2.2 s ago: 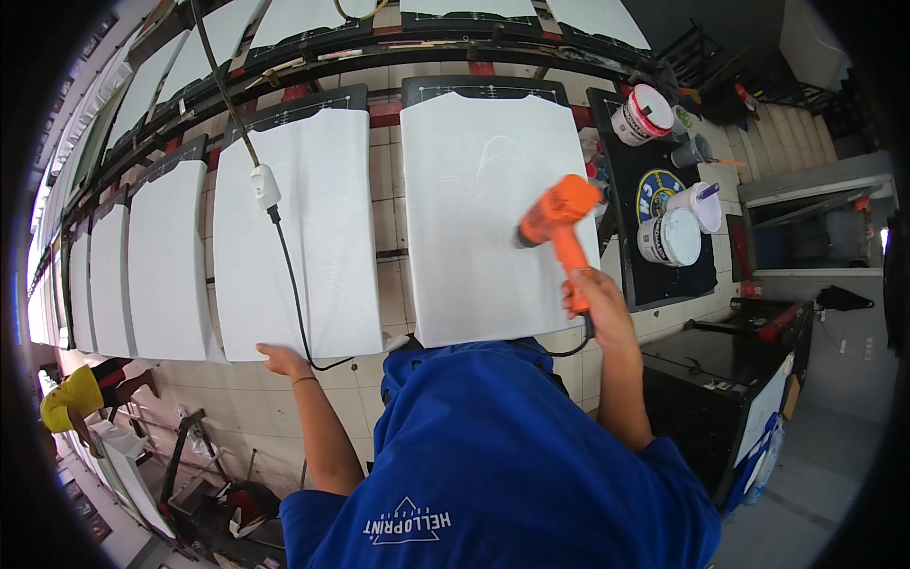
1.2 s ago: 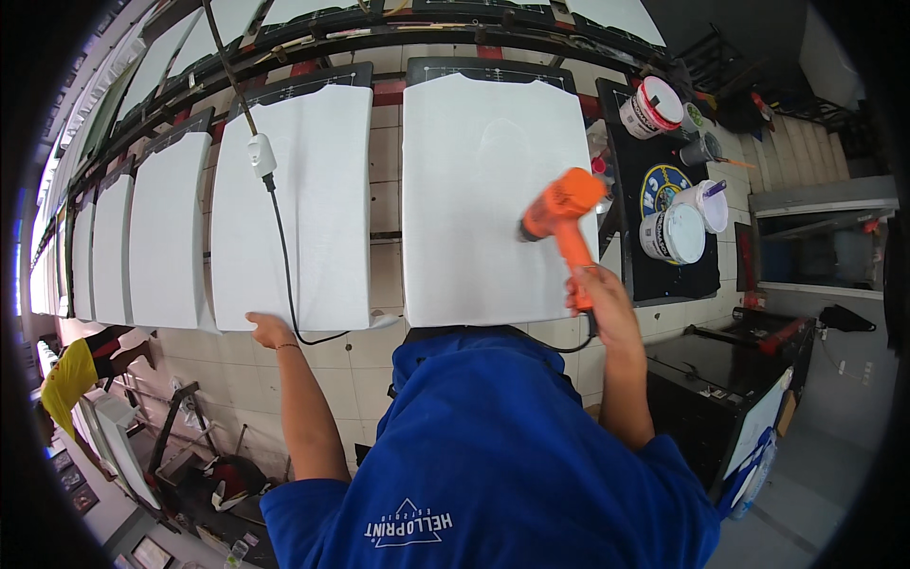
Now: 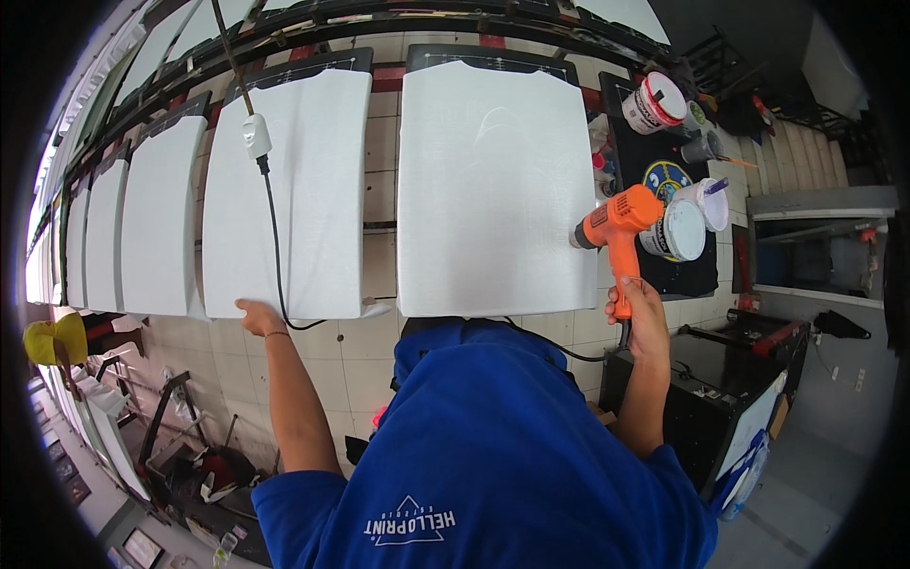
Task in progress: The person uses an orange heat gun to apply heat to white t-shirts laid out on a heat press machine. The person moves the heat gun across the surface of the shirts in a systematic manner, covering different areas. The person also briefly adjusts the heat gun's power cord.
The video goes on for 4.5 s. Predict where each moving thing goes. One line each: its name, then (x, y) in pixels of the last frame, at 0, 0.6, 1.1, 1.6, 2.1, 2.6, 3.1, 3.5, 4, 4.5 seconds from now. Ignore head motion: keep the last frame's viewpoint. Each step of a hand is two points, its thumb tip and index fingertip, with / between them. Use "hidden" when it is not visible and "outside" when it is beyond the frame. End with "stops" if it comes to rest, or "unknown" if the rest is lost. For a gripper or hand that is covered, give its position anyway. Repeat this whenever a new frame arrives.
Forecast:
orange heat gun: (620, 223) (464, 216) (476, 211) (511, 205) (535, 199) (555, 201) (572, 205) (580, 215) (595, 221) (603, 234)
left hand: (238, 300)/(255, 312) (238, 299)/(254, 314) (238, 300)/(253, 314) (239, 299)/(255, 313) (238, 299)/(254, 313) (239, 299)/(255, 311) (239, 298)/(253, 312) (304, 274)/(278, 263) (453, 240)/(438, 206) (465, 192)/(451, 159)
right hand: (624, 275)/(614, 279) (497, 279)/(492, 286) (504, 280)/(500, 288) (533, 276)/(526, 279) (550, 269)/(544, 274) (571, 268)/(563, 274) (584, 274)/(577, 278) (590, 277)/(582, 282) (599, 278)/(589, 286) (608, 291)/(598, 298)

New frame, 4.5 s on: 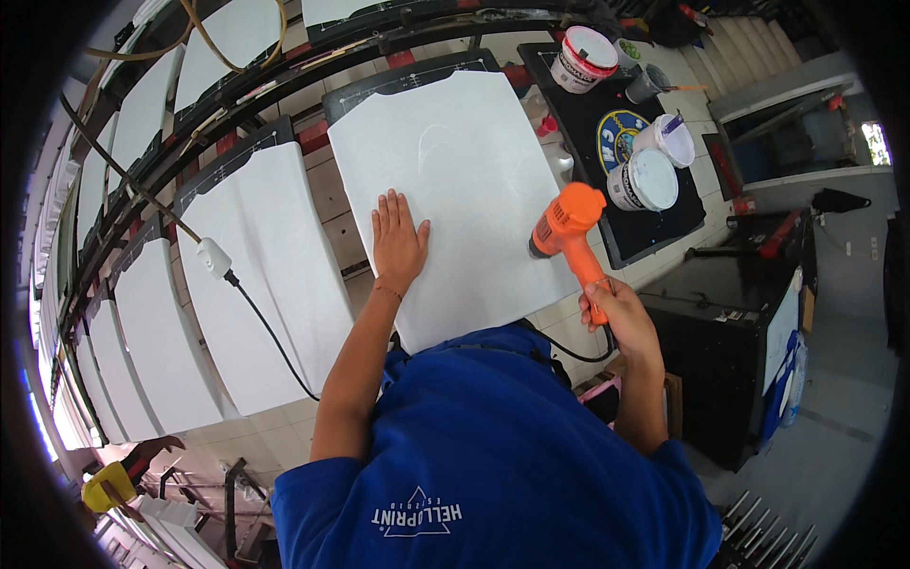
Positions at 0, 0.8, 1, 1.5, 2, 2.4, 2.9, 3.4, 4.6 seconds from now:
orange heat gun: (569, 228) (575, 212) (562, 191) (532, 153) (515, 139) (497, 116) (466, 90) (466, 104) (309, 297)
black power cord with white plug: (252, 306) (252, 306) (252, 306) (252, 306) (252, 306) (252, 306) (252, 306) (252, 306) (203, 395)
right hand: (590, 283)/(583, 290) (597, 268)/(590, 278) (582, 246)/(576, 257) (554, 207)/(552, 218) (540, 189)/(539, 202) (525, 164)/(523, 177) (485, 137)/(486, 149) (488, 155)/(490, 167) (347, 362)/(349, 347)

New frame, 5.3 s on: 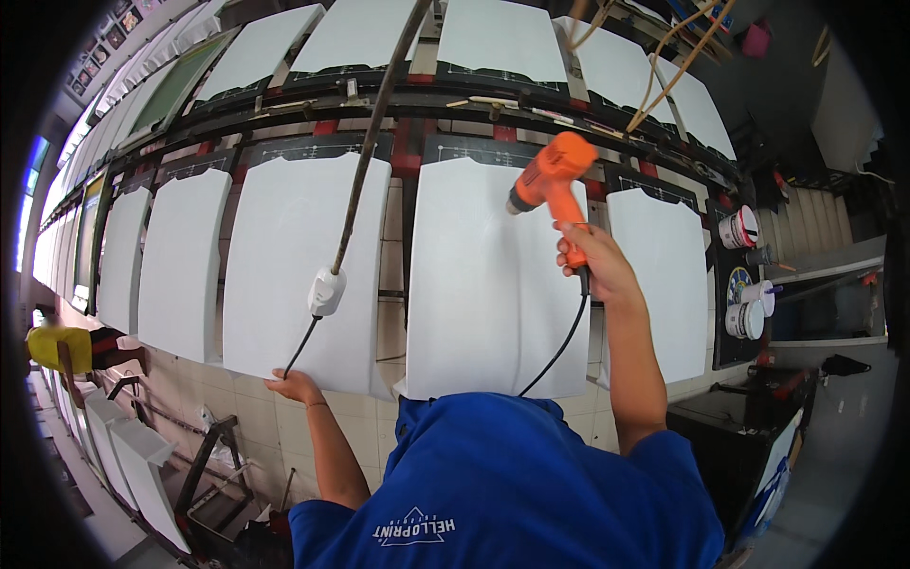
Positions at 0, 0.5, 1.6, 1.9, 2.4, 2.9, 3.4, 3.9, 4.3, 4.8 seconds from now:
orange heat gun: (555, 179) (507, 171) (482, 189) (466, 178) (483, 176) (457, 219) (490, 221) (523, 181) (526, 182) (546, 196)
black power cord with white plug: (309, 334) (298, 318) (305, 314) (307, 318) (305, 316) (306, 316) (307, 313) (301, 318) stops
right hand: (567, 223)/(559, 233) (522, 212)/(523, 223) (508, 238)/(509, 243) (488, 226)/(490, 232) (503, 220)/(506, 227) (490, 262)/(492, 268) (523, 269)/(524, 277) (539, 228)/(538, 233) (543, 230)/(542, 237) (557, 246)/(559, 254)

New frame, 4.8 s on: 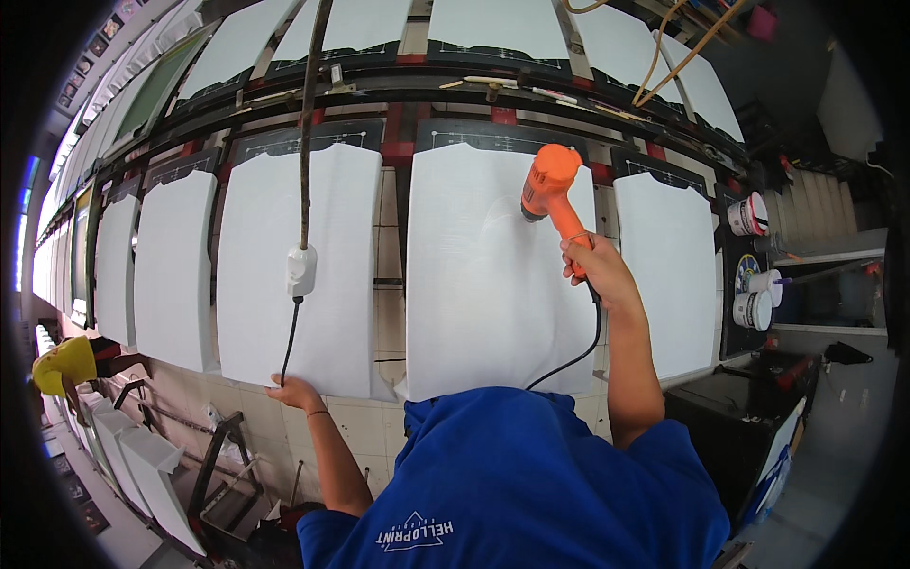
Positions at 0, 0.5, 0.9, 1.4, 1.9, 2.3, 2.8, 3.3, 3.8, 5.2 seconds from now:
orange heat gun: (550, 186) (568, 176) (571, 172) (572, 184) (602, 198) (581, 211) (596, 233) (599, 257) (529, 249) (602, 260)
right hand: (563, 243)/(566, 250) (580, 224)/(577, 233) (577, 219)/(573, 227) (588, 227)/(584, 235) (594, 245)/(590, 251) (591, 262)/(586, 267) (596, 283)/(591, 288) (607, 306)/(604, 312) (549, 306)/(545, 309) (600, 311)/(595, 314)

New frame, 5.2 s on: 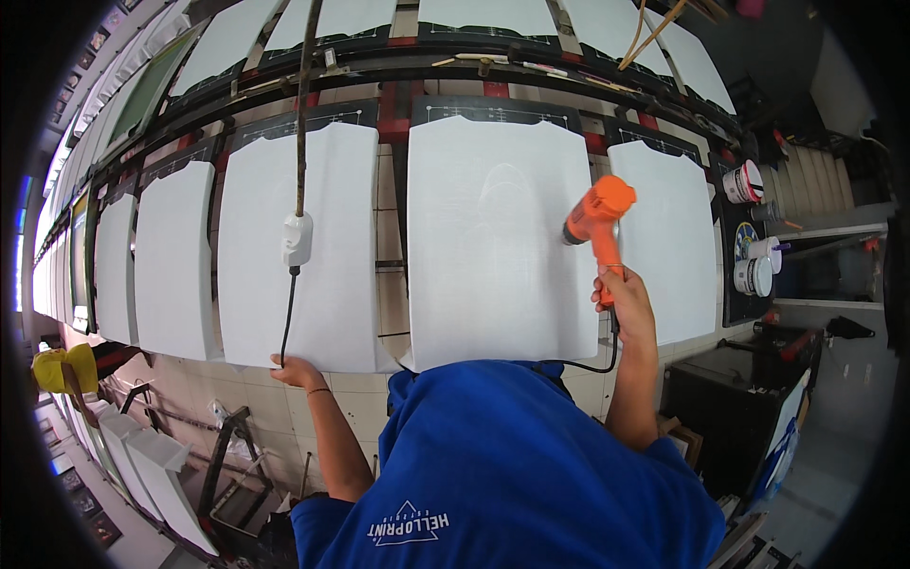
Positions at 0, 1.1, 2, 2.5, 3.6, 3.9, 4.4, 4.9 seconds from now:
orange heat gun: (600, 218) (614, 242) (607, 251) (466, 260) (459, 277) (569, 269) (514, 274) (579, 281)
black power cord with white plug: (291, 294) (270, 291) (262, 290) (257, 281) (263, 283) (263, 285) (268, 284) (270, 282)
right hand: (601, 267)/(596, 272) (614, 285)/(605, 292) (611, 299)/(603, 301) (493, 321)/(489, 322) (492, 337)/(488, 337) (580, 327)/(573, 329) (527, 337)/(521, 335) (583, 336)/(576, 338)

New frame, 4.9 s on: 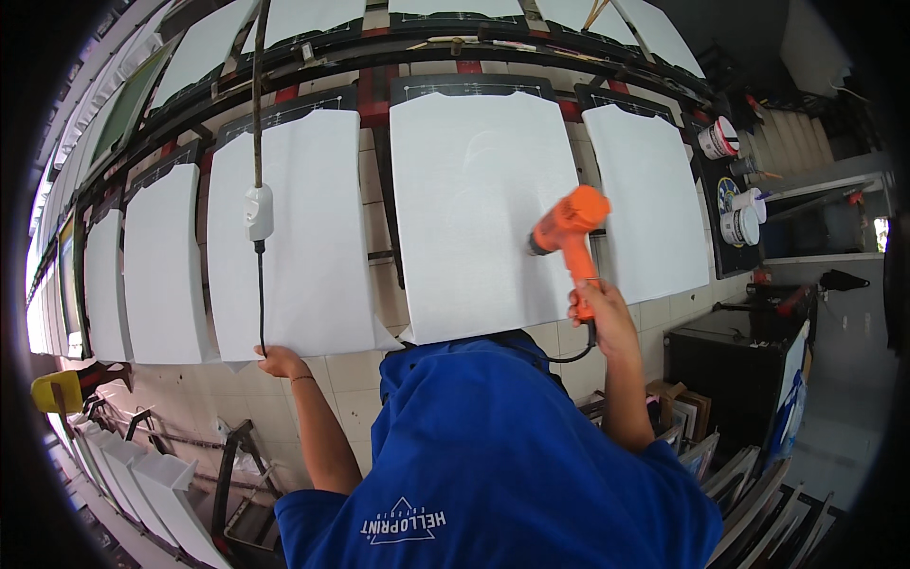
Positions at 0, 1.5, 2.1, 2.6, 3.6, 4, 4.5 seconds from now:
orange heat gun: (572, 228) (474, 245) (500, 264) (518, 263) (557, 249) (567, 245) (578, 252)
right hand: (583, 280)/(575, 286) (503, 307)/(502, 311) (536, 316)/(535, 322) (552, 312)/(550, 318) (586, 299)/(582, 305) (593, 297)/(588, 302) (606, 302)/(602, 310)

